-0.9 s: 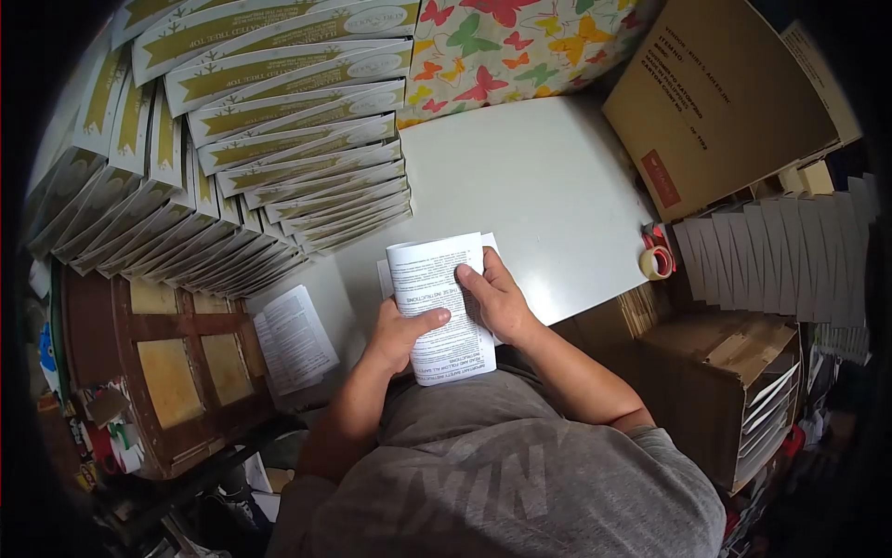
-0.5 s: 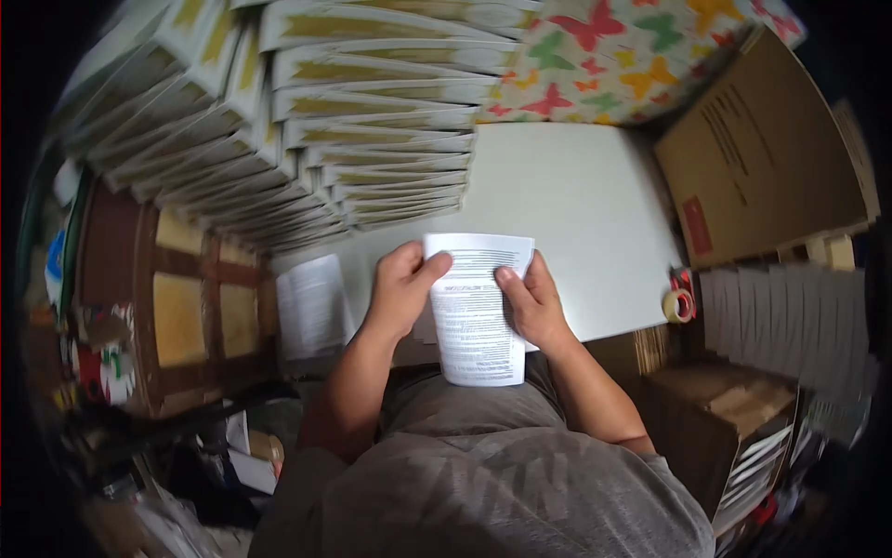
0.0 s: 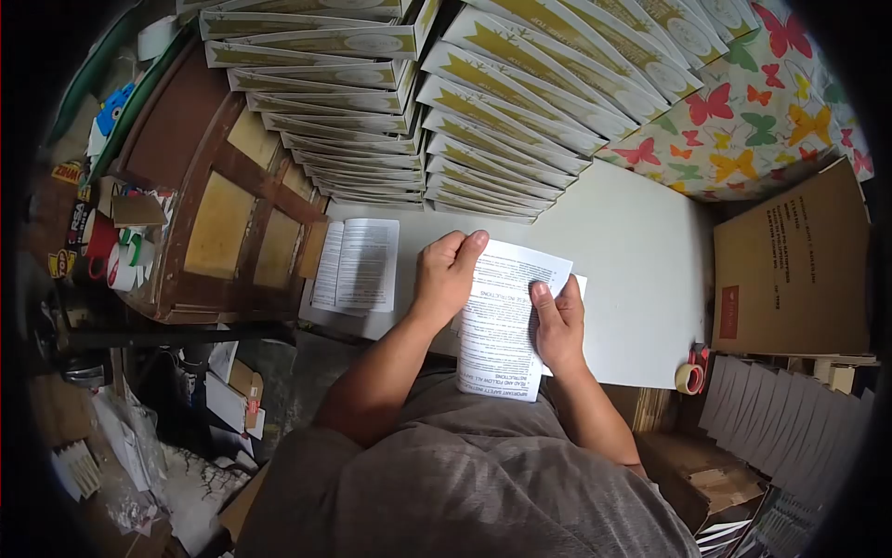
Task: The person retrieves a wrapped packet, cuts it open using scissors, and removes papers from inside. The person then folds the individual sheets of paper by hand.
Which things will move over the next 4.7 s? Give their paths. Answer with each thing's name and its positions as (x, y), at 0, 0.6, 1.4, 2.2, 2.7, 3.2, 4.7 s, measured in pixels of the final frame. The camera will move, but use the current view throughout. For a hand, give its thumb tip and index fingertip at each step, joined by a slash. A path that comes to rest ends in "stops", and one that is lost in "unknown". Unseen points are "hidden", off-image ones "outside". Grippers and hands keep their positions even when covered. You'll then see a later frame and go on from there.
printed paper sheet: (505, 321) (490, 302) (377, 282) (361, 269) stops
printed paper sheet: hidden (570, 306) (570, 306) (549, 296) (555, 296) (578, 291) (613, 313)
left hand: (480, 241)/(471, 264) (450, 309)/(443, 322) (368, 286)/(350, 262) (475, 312)/(460, 284) (474, 312)/(461, 287) (490, 297)/(499, 282) (546, 335)/(548, 313)
right hand: (539, 285)/(535, 278) (525, 270)/(523, 273) (409, 278)/(420, 272) (556, 333)/(571, 326) (564, 328)/(568, 317) (568, 326)/(567, 315) (582, 305)/(577, 293)

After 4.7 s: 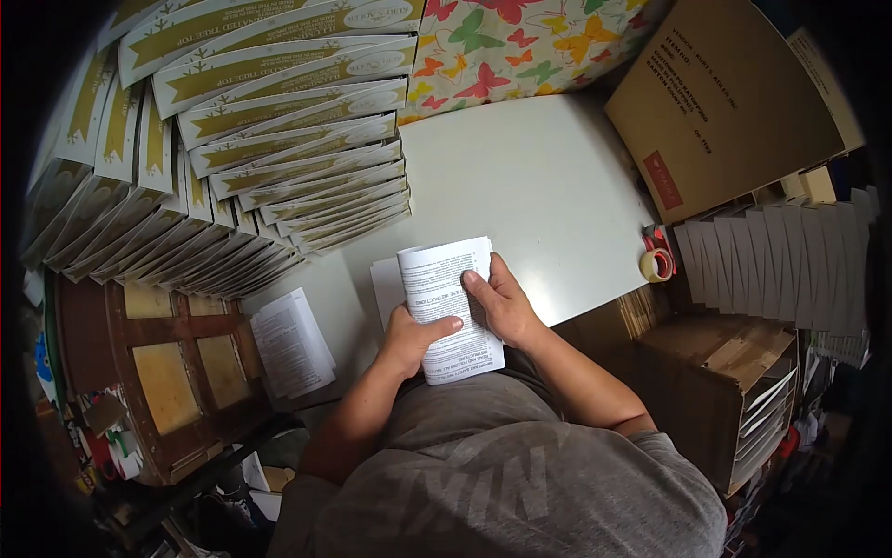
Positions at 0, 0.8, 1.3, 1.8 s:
printed paper sheet: (449, 310) (402, 337) (353, 334) (302, 348)
left hand: (453, 329)/(449, 303) (352, 276)/(365, 288) (343, 341)/(355, 354) (320, 398)/(328, 397)
right hand: (470, 281)/(463, 270) (428, 292)/(425, 289) (387, 288)/(390, 287) (336, 298)/(339, 299)

